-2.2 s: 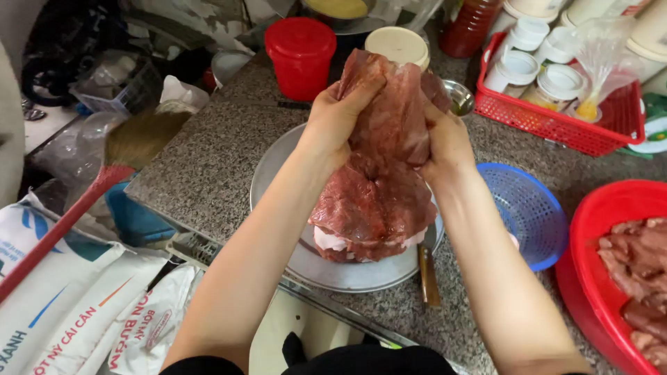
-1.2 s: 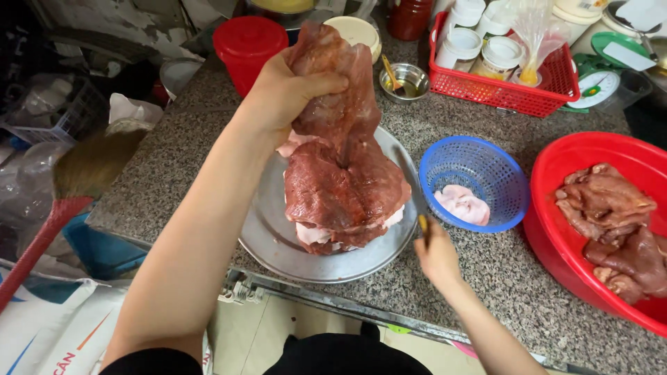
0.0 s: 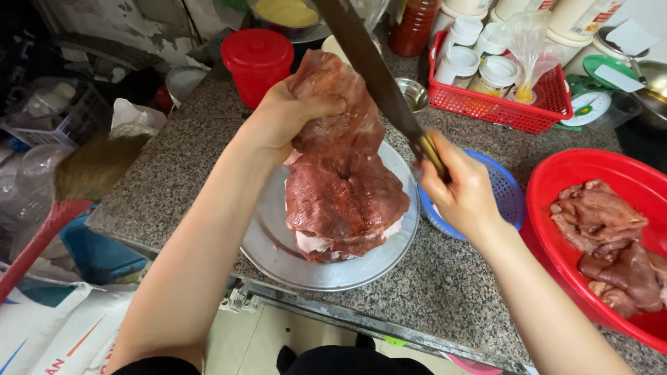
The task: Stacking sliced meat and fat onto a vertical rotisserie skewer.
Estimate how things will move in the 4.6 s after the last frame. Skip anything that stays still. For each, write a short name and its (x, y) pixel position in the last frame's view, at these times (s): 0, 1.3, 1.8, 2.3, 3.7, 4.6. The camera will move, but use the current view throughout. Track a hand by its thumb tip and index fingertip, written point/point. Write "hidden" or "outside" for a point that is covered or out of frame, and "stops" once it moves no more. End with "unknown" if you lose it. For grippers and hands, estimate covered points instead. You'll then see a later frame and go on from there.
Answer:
large red meat slice: (340, 106) (357, 96) (344, 116) (351, 172) (348, 197) (353, 186)
large wooden-handled knife: (388, 94) (414, 240) stops
left hand: (336, 104)/(332, 82) (369, 85)/(384, 65) (349, 82)/(345, 55) (346, 186)/(339, 198) (332, 164)/(334, 157) (300, 177)/(303, 161)
right hand: (426, 166)/(421, 134) (439, 200)/(433, 186) (392, 120)/(373, 118) (342, 131)/(338, 119) (362, 169)/(354, 146) (641, 284)/(632, 274)

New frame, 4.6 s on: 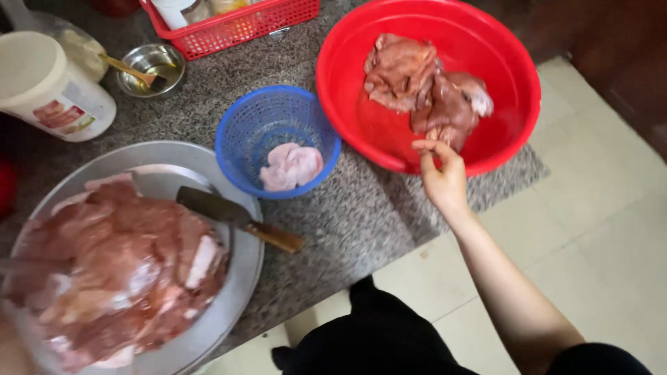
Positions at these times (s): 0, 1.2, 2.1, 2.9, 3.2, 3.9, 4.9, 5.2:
narrow pale fat slice: hidden (35, 237) (54, 241) outside outside (113, 186) hidden hidden
wide pink fat slice: hidden (92, 204) (92, 204) (92, 204) (92, 204) (114, 230) outside outside
left hand: (50, 298)/(33, 280) (38, 297)/(43, 282) (50, 277)/(58, 275) outside outside (95, 240)/(93, 237) outside outside
right hand: (425, 155)/(416, 149) (193, 166)/(187, 159) (154, 223)/(154, 212) (133, 252)/(129, 242) (132, 266)/(134, 251) (118, 285)/(107, 280) outside outside

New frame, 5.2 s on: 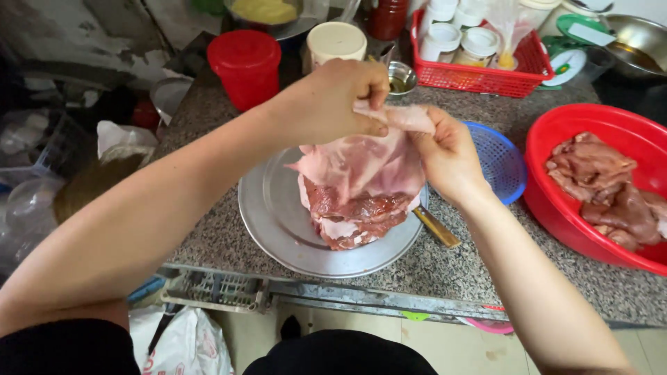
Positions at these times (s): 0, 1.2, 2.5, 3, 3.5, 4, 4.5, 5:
large wooden-handled knife: (434, 225) (434, 225) (434, 200) (450, 96) (411, 84) (405, 63) (443, 206) (420, 216)
wide pink fat slice: (365, 154) (372, 80) (370, 85) (378, 81) (371, 91) (370, 81) (370, 88) (381, 95)
left hand: (376, 135)/(367, 110) (349, 1)/(356, 59) (369, 41)/(371, 64) (371, 49)/(375, 50) (373, 60)/(376, 52) (354, 45)/(363, 50) (378, 34)/(367, 35) (375, 47)/(370, 61)
right hand: (412, 132)/(401, 121) (422, 35)/(408, 42) (434, 218)/(440, 199) (472, 191)/(468, 154) (437, 163)/(442, 124) (431, 140)/(423, 112) (442, 220)/(446, 203) (422, 220)/(420, 218)

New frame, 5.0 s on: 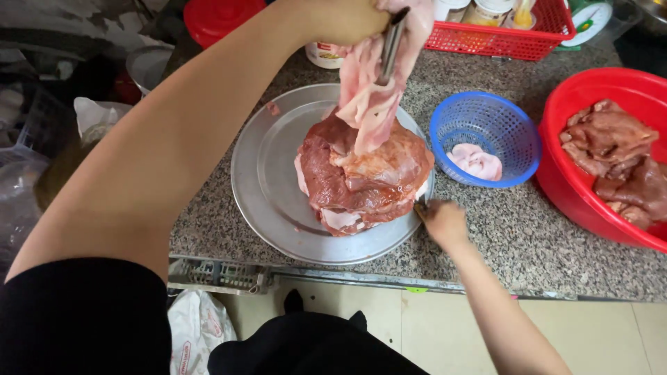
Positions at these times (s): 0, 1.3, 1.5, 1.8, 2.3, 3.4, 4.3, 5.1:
large wooden-handled knife: (421, 208) (433, 225) stops
wide pink fat slice: (377, 78) (371, 164) (370, 155) (373, 157) (371, 156) (365, 165) (395, 162) (395, 173)
left hand: (369, 22)/(363, 40) (329, 123)/(327, 115) (327, 92)/(323, 91) (293, 102)/(294, 108) (347, 181)/(321, 153) (402, 234)/(394, 213) (310, 118)/(314, 126) (296, 143)/(279, 153)
right hand: (423, 210)/(421, 206) (379, 93)/(380, 94) (367, 88)/(382, 86) (391, 100)/(399, 105) (413, 122)/(418, 118) (432, 170)/(438, 159) (393, 74)/(397, 81) (404, 97)/(407, 102)

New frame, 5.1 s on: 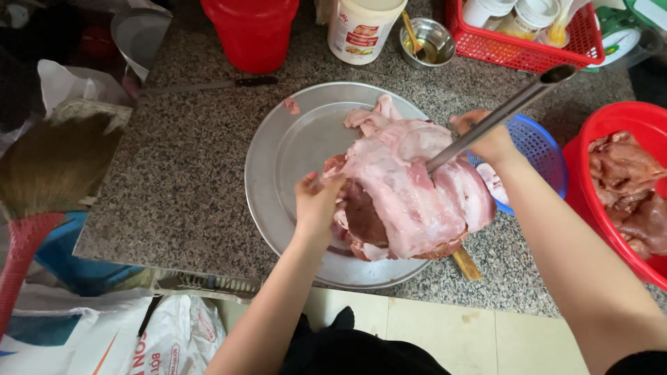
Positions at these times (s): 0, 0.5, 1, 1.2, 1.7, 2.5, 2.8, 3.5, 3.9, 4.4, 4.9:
wide pink fat slice: (412, 187) (420, 189) (414, 192) (408, 189) (399, 184) (386, 187) (394, 187) (345, 168) (345, 168) hidden hidden
left hand: (344, 175)/(315, 177) (374, 195)/(390, 191) (359, 203)/(361, 178) (378, 209)/(366, 213) (404, 214)/(384, 219) (425, 214)/(439, 189) (441, 238)/(460, 212) (651, 348)/(650, 341) outside outside outside
right hand: (457, 127)/(458, 132) (407, 120)/(403, 120) (470, 135)/(472, 146) (468, 148)/(465, 158) (468, 165)/(470, 175) (477, 206)/(470, 184) (477, 244)/(475, 219) outside outside outside (653, 184)/(650, 155)

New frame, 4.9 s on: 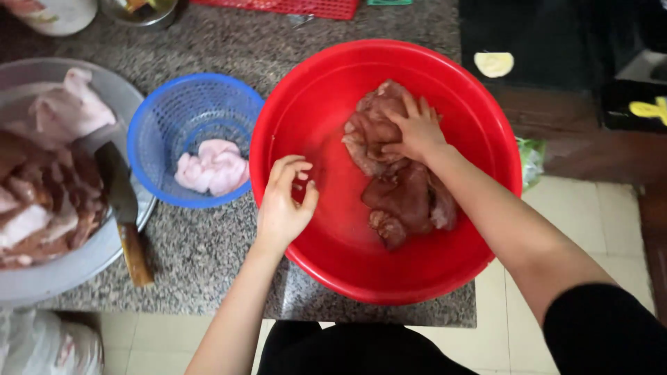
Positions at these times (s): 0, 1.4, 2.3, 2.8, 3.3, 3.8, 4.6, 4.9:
long marinated meat slice: (375, 127) (334, 177) (348, 228) stops
broad marinated meat slice: hidden (397, 120) (411, 112) (387, 109) (339, 167) stops
dark smooth meat slice: (402, 195) (402, 195) (402, 195) (402, 195) (405, 199) (425, 182) (403, 140) (403, 140)
small marinated meat piece: (388, 228) (388, 228) (388, 228) (388, 228) (388, 228) (388, 228) (402, 222) (401, 216)
left hand: (310, 184)/(309, 168) (296, 185)/(287, 153) (303, 187)/(293, 157) (298, 190)/(290, 160) (300, 187)/(295, 159) (301, 186)/(294, 161) (307, 186)/(298, 162) (307, 185)/(298, 160)
right hand: (382, 151)/(385, 112) (361, 127)/(359, 119) (423, 63)/(431, 76) (384, 61)/(377, 57) (393, 225)/(395, 175) (410, 187)/(413, 165) (419, 228)/(411, 214) (408, 231)/(396, 218)

